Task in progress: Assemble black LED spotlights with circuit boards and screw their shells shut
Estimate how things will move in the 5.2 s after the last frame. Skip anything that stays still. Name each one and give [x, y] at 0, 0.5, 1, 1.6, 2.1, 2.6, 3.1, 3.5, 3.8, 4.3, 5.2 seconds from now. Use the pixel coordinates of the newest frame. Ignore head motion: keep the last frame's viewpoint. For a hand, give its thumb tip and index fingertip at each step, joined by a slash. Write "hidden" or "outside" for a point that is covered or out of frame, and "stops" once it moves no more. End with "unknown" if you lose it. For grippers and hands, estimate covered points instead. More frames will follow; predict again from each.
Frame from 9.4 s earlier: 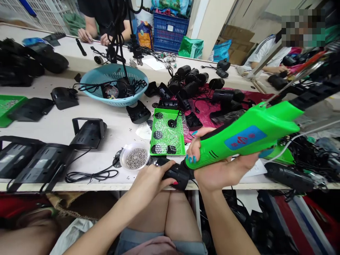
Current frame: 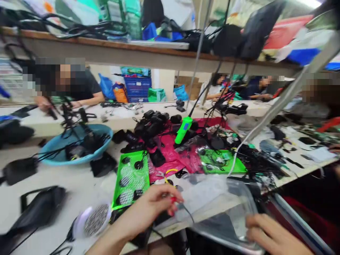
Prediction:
green electric screwdriver: [183, 130] [183, 130] [183, 130] [183, 130] [183, 130] [183, 130] [183, 130] [183, 130] [181, 137] [194, 179] [114, 200]
clear plastic container: [223, 212] [154, 205] [134, 155] [171, 144] [176, 151] [160, 156] [163, 157] [164, 161] [164, 161] [161, 158] [161, 158]
small black shell cover: [157, 157] [157, 157] [157, 157] [157, 157] [154, 152] [149, 140] hidden hidden hidden hidden hidden
left hand: [171, 204]/[178, 203] [157, 210]/[170, 203] [97, 169]/[98, 165] [139, 178]/[145, 176] [158, 158]/[157, 154] [152, 142]/[151, 139] [176, 143]/[175, 141] [175, 147]/[174, 145] [176, 146]/[175, 144] [159, 143]/[163, 142] [132, 232]/[133, 235]
right hand: [248, 220]/[253, 216] [177, 240]/[177, 244] [137, 179]/[142, 181] [170, 156]/[174, 158] [175, 160]/[180, 162] [156, 170]/[162, 172] [158, 174]/[160, 177] [180, 151]/[186, 141] [176, 143]/[180, 142] [228, 188]/[199, 174] [171, 202]/[145, 192]

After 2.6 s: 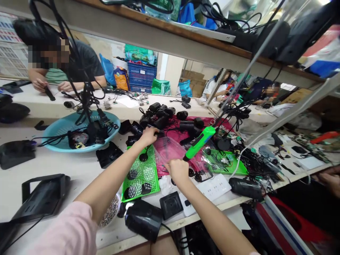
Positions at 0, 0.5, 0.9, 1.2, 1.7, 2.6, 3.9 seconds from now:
green electric screwdriver: [200, 142] [200, 142] [200, 142] [202, 136] [237, 184] [186, 202] [196, 214]
black LED spotlight with cord: [143, 220] [143, 220] [143, 220] [143, 220] [143, 220] [151, 217] [151, 215]
left hand: [161, 136]/[160, 133] [183, 140]/[182, 137] [181, 143]/[180, 141] [182, 142]/[181, 140] [172, 138]/[176, 138] [148, 224]/[149, 227] [147, 224]/[151, 229]
right hand: [166, 165]/[172, 167] [167, 169]/[169, 171] [196, 149]/[204, 140] [192, 141]/[194, 140] [261, 193]/[221, 174] [216, 206]/[177, 190] [221, 227]/[188, 201]

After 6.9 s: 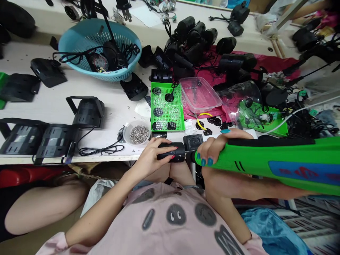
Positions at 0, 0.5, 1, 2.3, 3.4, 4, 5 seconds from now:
green electric screwdriver: [274, 163] [253, 150] hidden [268, 111] [282, 44] [282, 44] outside
black LED spotlight with cord: [172, 152] [171, 153] [170, 153] [168, 152] [200, 139] [180, 140] [175, 145]
left hand: [172, 156]/[178, 149] [172, 157]/[178, 152] [172, 157]/[177, 152] [165, 163]/[170, 142] [204, 125]/[201, 118] [175, 139]/[181, 130] [169, 134]/[174, 134]
right hand: [276, 187]/[224, 137] [283, 186]/[194, 130] unknown

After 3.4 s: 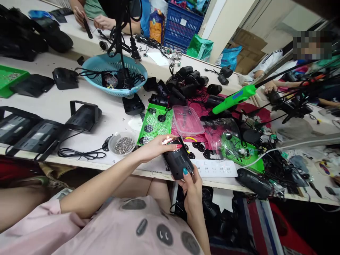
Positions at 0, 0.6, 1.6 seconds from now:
green electric screwdriver: [234, 99] [234, 99] [238, 181]
black LED spotlight with cord: [178, 159] [159, 156] [155, 162]
left hand: [181, 146]/[182, 141] [152, 153]/[163, 148] [152, 150]/[158, 151]
right hand: [184, 170]/[186, 163] [209, 156]/[213, 153] [273, 195]/[228, 158]

